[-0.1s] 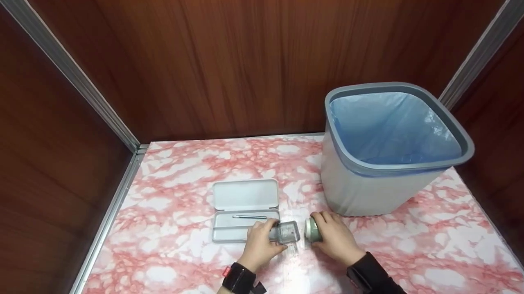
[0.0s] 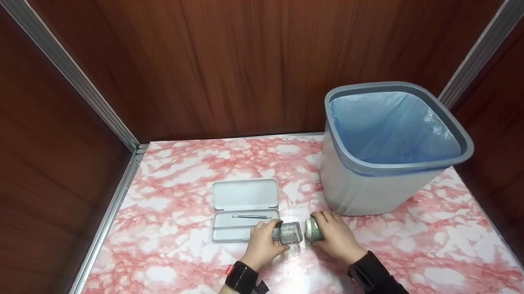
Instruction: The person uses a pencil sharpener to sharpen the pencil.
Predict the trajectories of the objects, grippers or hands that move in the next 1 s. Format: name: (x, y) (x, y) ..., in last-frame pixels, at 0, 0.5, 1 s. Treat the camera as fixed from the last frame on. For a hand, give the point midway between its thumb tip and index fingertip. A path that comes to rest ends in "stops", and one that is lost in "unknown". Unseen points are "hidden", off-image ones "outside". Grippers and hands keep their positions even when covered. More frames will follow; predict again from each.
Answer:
left hand: (289, 231) (301, 232) (311, 235)

